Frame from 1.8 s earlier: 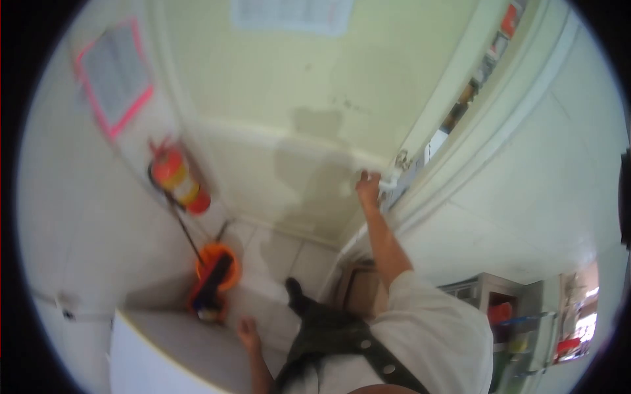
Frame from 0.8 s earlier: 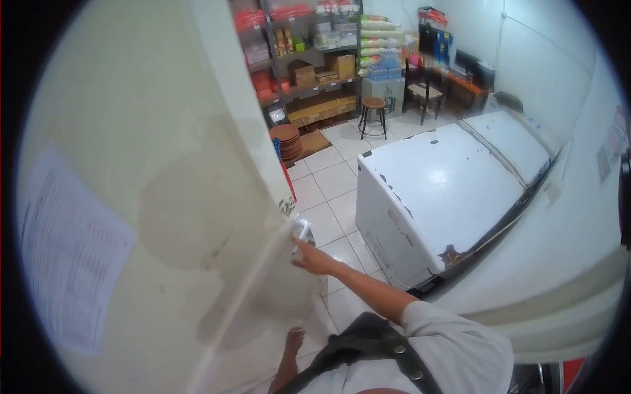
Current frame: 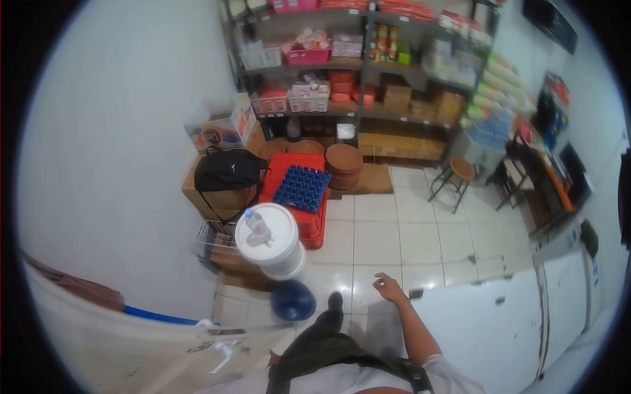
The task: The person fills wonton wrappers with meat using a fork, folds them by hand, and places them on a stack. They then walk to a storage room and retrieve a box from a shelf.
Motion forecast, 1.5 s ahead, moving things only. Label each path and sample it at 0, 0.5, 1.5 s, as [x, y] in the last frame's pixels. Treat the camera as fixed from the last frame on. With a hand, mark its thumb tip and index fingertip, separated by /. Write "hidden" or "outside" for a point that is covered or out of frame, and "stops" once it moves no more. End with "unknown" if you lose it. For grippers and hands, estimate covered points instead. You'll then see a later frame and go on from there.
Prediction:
left hand: [286, 358]/[281, 348] [318, 255]/[311, 250] [324, 114]/[322, 115]
right hand: [373, 288]/[375, 279] [411, 258]/[412, 259] [377, 119]/[377, 122]

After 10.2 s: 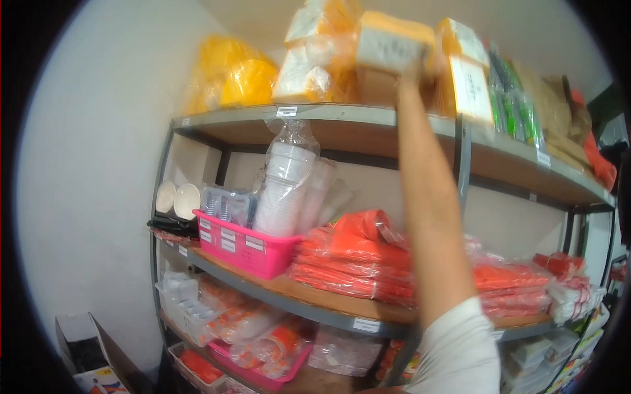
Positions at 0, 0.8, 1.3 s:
plastic-wrapped yellow and white box pack: [392, 47] [370, 67] [358, 76]
left hand: [139, 387]/[136, 377] [335, 120]/[325, 100] [337, 86]/[320, 79]
right hand: [422, 48]/[415, 46] [439, 46]/[432, 47] [423, 63]/[422, 70]

